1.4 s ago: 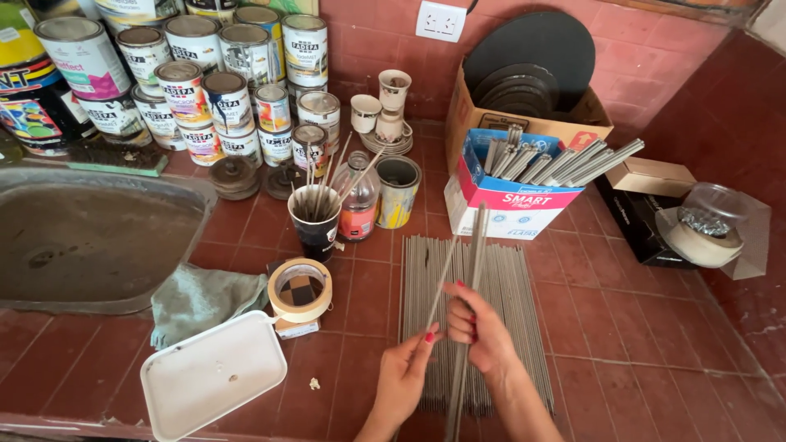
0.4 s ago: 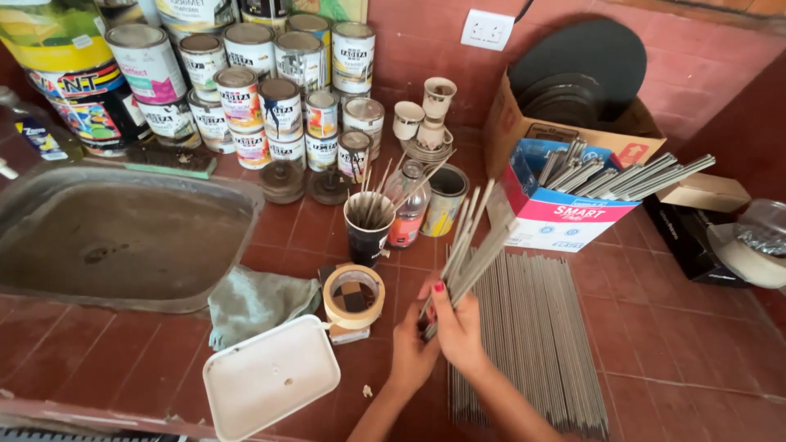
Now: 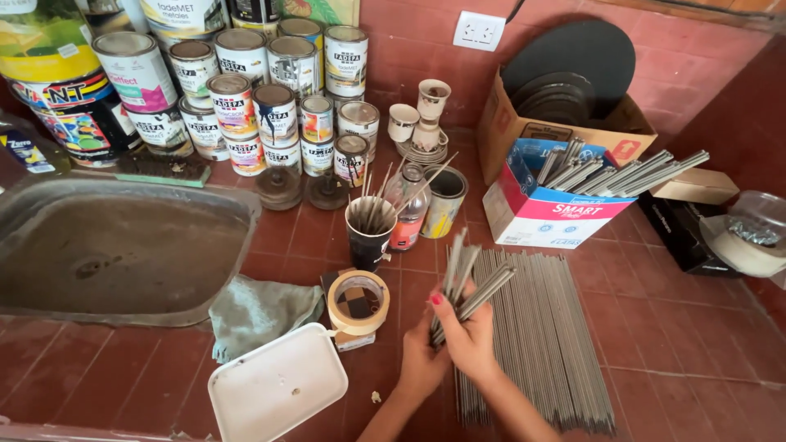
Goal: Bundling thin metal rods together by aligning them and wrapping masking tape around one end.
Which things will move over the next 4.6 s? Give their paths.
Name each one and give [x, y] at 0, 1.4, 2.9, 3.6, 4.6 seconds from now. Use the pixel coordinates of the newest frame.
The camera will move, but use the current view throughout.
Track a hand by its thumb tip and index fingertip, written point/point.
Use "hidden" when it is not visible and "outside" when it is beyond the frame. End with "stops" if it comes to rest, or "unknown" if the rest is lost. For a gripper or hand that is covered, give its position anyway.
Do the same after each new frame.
bundle of thin metal rods: [462, 290] [478, 314] [351, 297] [414, 319] [442, 339]
masking tape roll: [359, 302] [359, 302] [359, 299] [491, 326] [569, 356]
left hand: [453, 341]/[444, 306] [458, 350]/[456, 339] [377, 340]/[367, 331] [477, 345]/[467, 332] [509, 351]/[507, 351]
right hand: [437, 300]/[434, 296] [507, 271]/[496, 322] [375, 322]/[368, 312] [518, 344]/[509, 332] [566, 368]/[551, 338]

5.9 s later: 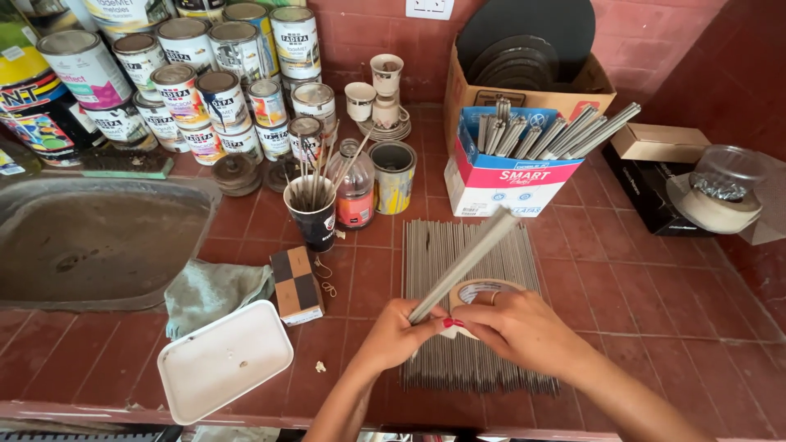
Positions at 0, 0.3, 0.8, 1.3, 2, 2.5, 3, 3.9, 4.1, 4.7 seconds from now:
bundle of thin metal rods: [445, 285] [417, 286] [324, 279] [253, 299] [285, 277] [335, 262] [403, 284] [449, 285] [461, 280] [438, 282]
masking tape roll: [486, 301] [491, 291] [474, 285] [308, 267] [300, 270] stops
torn strip of masking tape: hidden [440, 340] [383, 289] [318, 299] [344, 293] [462, 208] [358, 194] [446, 200] [467, 166] [459, 301]
left hand: [443, 327]/[449, 325] [441, 320]/[445, 320] [359, 296]/[368, 274] [294, 309]/[303, 290] [318, 295]/[333, 278] [360, 292]/[377, 278] [413, 309]/[421, 315] [415, 336]/[422, 336] [428, 334]/[433, 342] [423, 334]/[434, 357]
right hand: [473, 327]/[462, 321] [474, 325]/[458, 311] [476, 300]/[481, 245] [307, 300]/[295, 285] [353, 287]/[344, 276] [463, 250]/[466, 220] [421, 216]/[369, 199] [485, 209]/[457, 189] [502, 187]/[471, 168] [466, 303]/[470, 300]

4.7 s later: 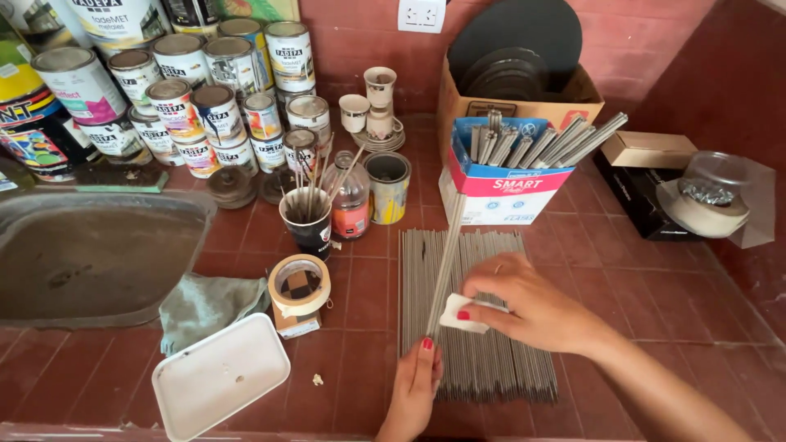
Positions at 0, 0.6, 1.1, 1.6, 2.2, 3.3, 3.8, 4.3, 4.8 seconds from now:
bundle of thin metal rods: [441, 292] [477, 293] [503, 297] [508, 295] [488, 288] [470, 297] [480, 305] [484, 319] [496, 316]
torn strip of masking tape: [464, 313] [497, 317] [522, 318] [534, 315] [510, 302] [463, 289] [462, 303] [482, 324] [501, 317]
left hand: [427, 345]/[438, 369] [459, 355]/[474, 380] [482, 358]/[496, 385] [489, 357]/[501, 382] [468, 347]/[479, 368] [443, 347]/[433, 348] [452, 358]/[452, 377] [454, 357]/[450, 392] [457, 357]/[452, 392]
right hand: [471, 315]/[476, 312] [487, 317]/[506, 314] [510, 311]/[520, 236] [502, 305]/[589, 233] [469, 295]/[545, 226] [468, 320]/[486, 293] [477, 323]/[479, 286] [483, 326]/[472, 288] [549, 274]/[465, 277]

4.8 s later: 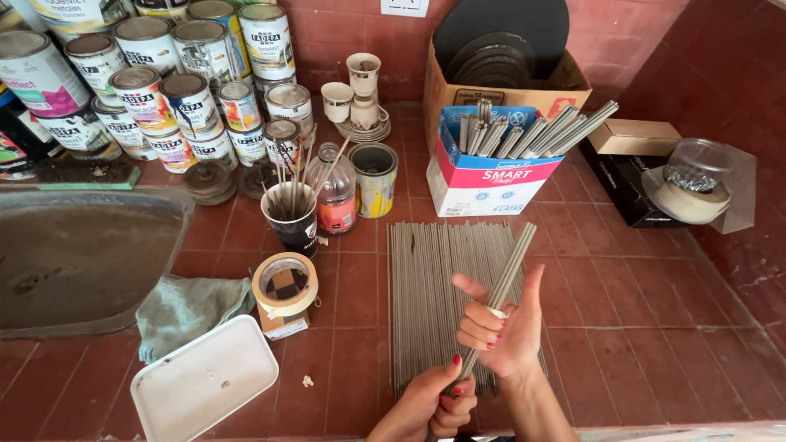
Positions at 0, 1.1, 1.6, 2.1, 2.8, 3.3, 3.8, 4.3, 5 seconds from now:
bundle of thin metal rods: [491, 312] [480, 320] [479, 311] [689, 38] [537, 125] hidden hidden hidden hidden
torn strip of masking tape: [496, 313] [473, 331] [472, 318] [708, 33] hidden hidden hidden hidden hidden
small bunch of thin metal rods: hidden hidden hidden hidden hidden hidden hidden [543, 288] [544, 308]
left hand: [453, 354]/[448, 391] [443, 355]/[435, 383] [452, 361]/[450, 365] [403, 365]/[401, 359] [408, 375]/[407, 371] [413, 359]/[412, 357] [453, 354]/[423, 312] [456, 347]/[424, 307] [461, 347]/[429, 311]
right hand: [544, 268]/[459, 275] [481, 327]/[466, 281] [509, 287]/[513, 227] outside/[785, 1] [548, 96]/[551, 92] [563, 239]/[562, 225] [536, 343]/[536, 323] [551, 332]/[563, 324] [565, 348]/[563, 329]

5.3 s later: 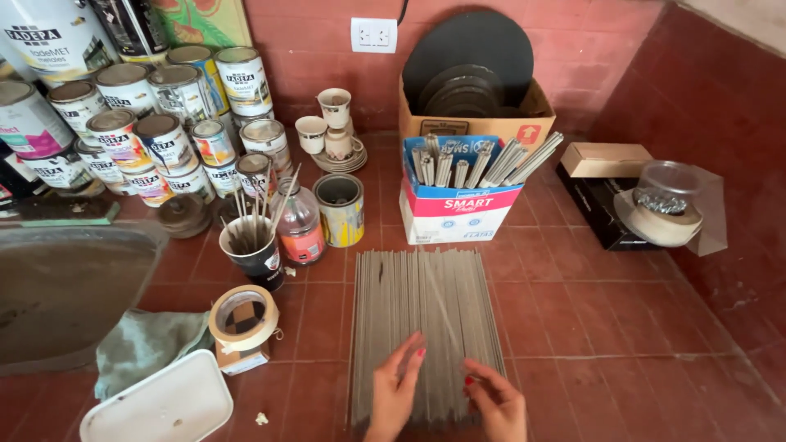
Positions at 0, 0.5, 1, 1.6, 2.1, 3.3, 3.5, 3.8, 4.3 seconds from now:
small bunch of thin metal rods: [452, 338] [390, 330] [377, 338] [382, 341] [385, 343] [390, 334] stops
thin metal rod: hidden hidden [508, 340] [528, 333] [493, 341] hidden hidden hidden hidden
thin metal rod: hidden hidden hidden hidden hidden hidden hidden [498, 330] [520, 329]
left hand: [420, 360]/[416, 339] [395, 353]/[397, 331] [380, 355]/[386, 335] [389, 359]/[394, 341] [390, 353]/[395, 337] stops
right hand: [471, 388]/[468, 366] [480, 387]/[479, 363] [523, 401]/[524, 368] [545, 370]/[547, 374] [503, 403]/[507, 377] [463, 399]/[460, 377] [498, 394]/[499, 369] [500, 390]/[511, 371] [530, 380]/[540, 375]

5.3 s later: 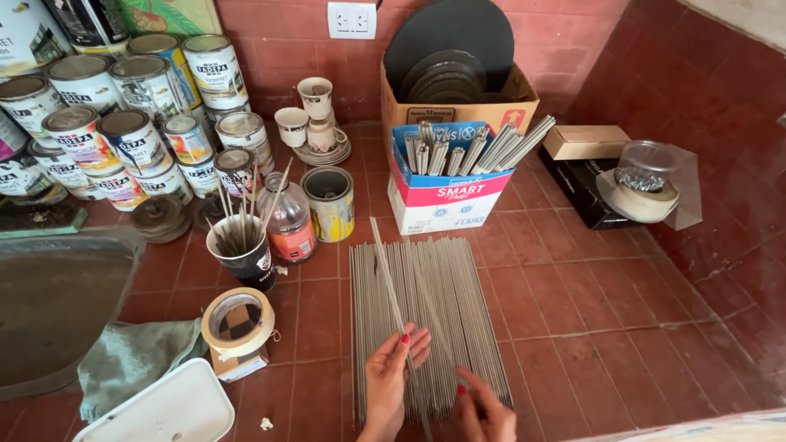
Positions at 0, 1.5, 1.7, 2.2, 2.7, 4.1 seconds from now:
thin metal rod: hidden [490, 316] [507, 320] [526, 320] [436, 328] hidden
right hand: [466, 402]/[460, 374] [489, 370]/[506, 352] [510, 366]/[525, 354] [546, 360]/[551, 363] [462, 388]/[459, 365] [512, 362]/[522, 349]

